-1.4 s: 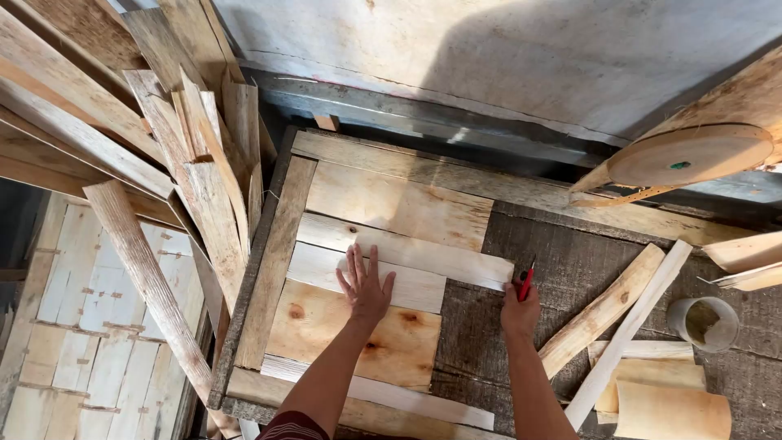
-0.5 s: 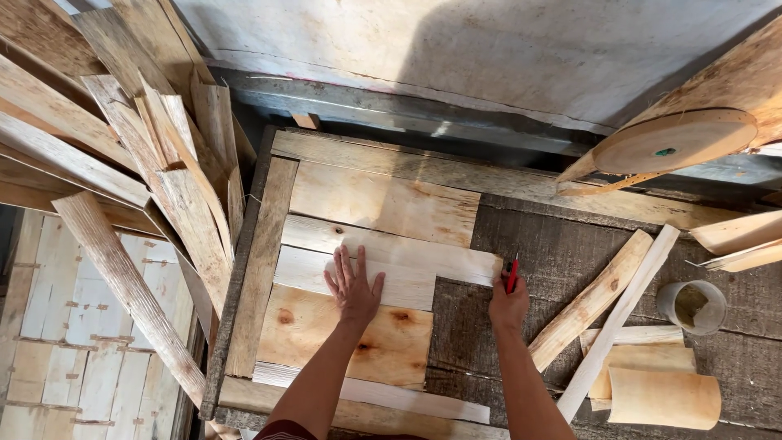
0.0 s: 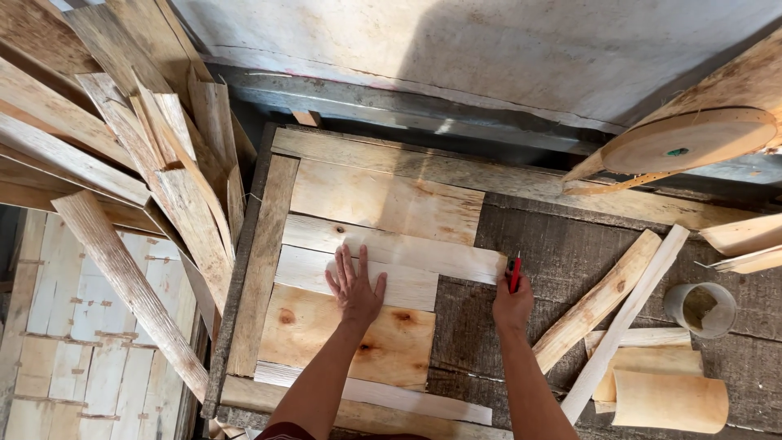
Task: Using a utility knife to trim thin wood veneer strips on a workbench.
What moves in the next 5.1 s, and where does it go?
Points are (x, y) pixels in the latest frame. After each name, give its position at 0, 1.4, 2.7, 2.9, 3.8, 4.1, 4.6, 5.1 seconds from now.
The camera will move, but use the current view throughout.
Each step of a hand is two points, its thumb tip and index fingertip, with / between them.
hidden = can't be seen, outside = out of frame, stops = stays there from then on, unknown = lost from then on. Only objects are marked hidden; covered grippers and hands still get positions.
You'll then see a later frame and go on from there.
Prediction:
red utility knife: (516, 274) (406, 275) (411, 274) (414, 275) (425, 278) (428, 278) (438, 280) (460, 285)
right hand: (502, 275)/(507, 271) (414, 286)/(408, 266) (437, 288)/(419, 265) (438, 287)/(422, 265) (447, 289)/(432, 267) (452, 289)/(434, 267) (459, 291)/(444, 271) (483, 300)/(466, 274)

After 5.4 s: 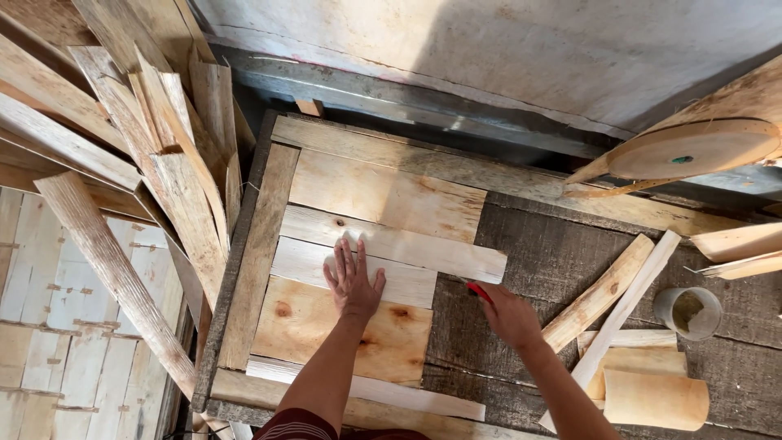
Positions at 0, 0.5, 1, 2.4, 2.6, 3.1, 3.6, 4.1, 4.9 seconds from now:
red utility knife: (478, 291) (415, 269) (465, 219) (490, 275) (492, 276) (491, 275) (450, 262) (437, 267) (487, 224)
left hand: (381, 269)/(359, 240) (381, 272)/(358, 242) (382, 273)/(358, 242) (376, 270)/(362, 243) (375, 270)/(362, 242) (375, 270)/(361, 242) (375, 275)/(362, 244) (393, 263)/(370, 243) (393, 257)/(373, 223)
right hand: (481, 300)/(477, 278) (417, 276)/(421, 270) (449, 222)/(448, 226) (485, 279)/(493, 267) (484, 279)/(494, 269) (486, 281)/(493, 268) (450, 268)/(450, 251) (443, 279)/(445, 256) (476, 229)/(479, 227)

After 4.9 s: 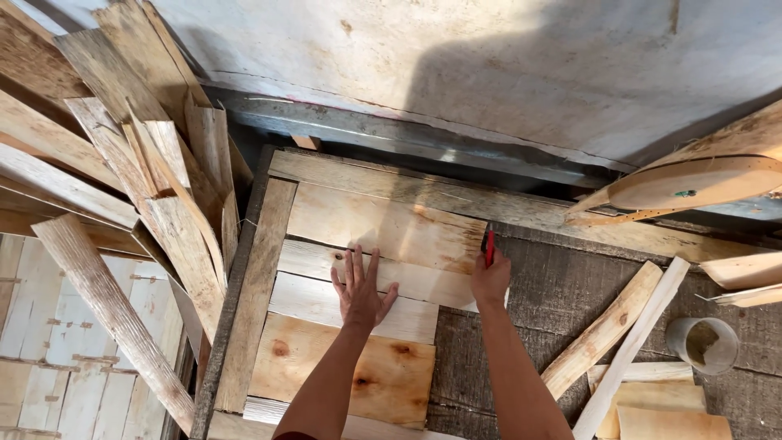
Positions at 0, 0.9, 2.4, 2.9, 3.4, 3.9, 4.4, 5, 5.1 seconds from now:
red utility knife: (490, 247) (495, 238) (496, 236) (496, 234) (491, 236) (492, 238) (497, 240) (454, 290) (455, 289)
right hand: (478, 253)/(482, 250) (479, 242)/(486, 244) (482, 242)/(484, 243) (481, 241)/(484, 241) (476, 242)/(481, 242) (476, 245)/(488, 240) (478, 246)/(489, 242) (451, 312)/(457, 277) (453, 311)/(457, 277)

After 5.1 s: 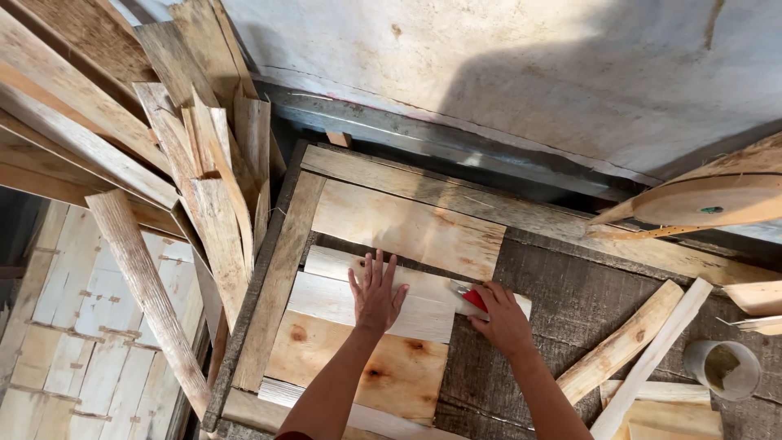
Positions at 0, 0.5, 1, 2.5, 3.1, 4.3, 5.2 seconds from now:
red utility knife: (473, 297) (470, 293) (469, 295) (457, 317) (445, 331) (398, 293) (384, 286)
right hand: (469, 319)/(476, 285) (466, 313)/(473, 280) (465, 312)/(473, 282) (447, 326)/(459, 315) (445, 338)/(445, 316) (409, 306)/(399, 284) (412, 297)/(386, 277)

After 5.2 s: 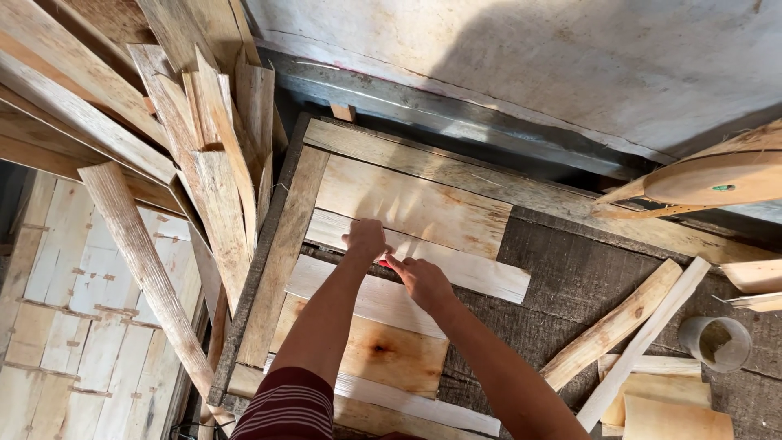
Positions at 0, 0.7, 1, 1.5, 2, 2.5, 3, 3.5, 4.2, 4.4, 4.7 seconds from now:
red utility knife: (384, 263) (392, 264) (397, 267) (408, 269) (419, 271) (432, 274) (440, 276) (449, 280) (458, 282) (467, 284) (472, 286)
right hand: (412, 273)/(386, 253) (416, 271)/(393, 256) (422, 277)/(400, 258) (429, 277)/(411, 260) (436, 281)/(423, 265) (453, 284)/(437, 266) (459, 282)/(444, 268) (476, 289)/(455, 271) (487, 293)/(466, 273) (494, 295)/(473, 275) (494, 298)/(476, 277)

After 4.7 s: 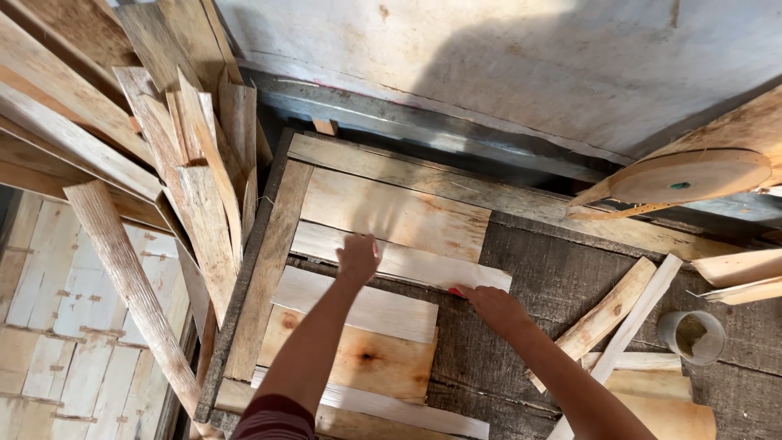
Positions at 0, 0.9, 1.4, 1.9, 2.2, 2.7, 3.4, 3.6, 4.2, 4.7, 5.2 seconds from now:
red utility knife: (456, 291) (459, 291) (467, 294) (474, 297) (473, 298) (453, 291) (459, 291) (460, 293) (465, 293) (475, 298) (484, 298)
left hand: (380, 258)/(371, 249) (423, 275)/(397, 260) stops
right hand: (478, 301)/(460, 281) (480, 300)/(461, 282) (493, 305)/(472, 286) (500, 306)/(480, 286) (504, 311)/(478, 288) (470, 305)/(458, 282) (484, 302)/(465, 283) (487, 304)/(465, 284) (495, 307)/(469, 284) (502, 308)/(481, 286) (507, 309)/(488, 287)

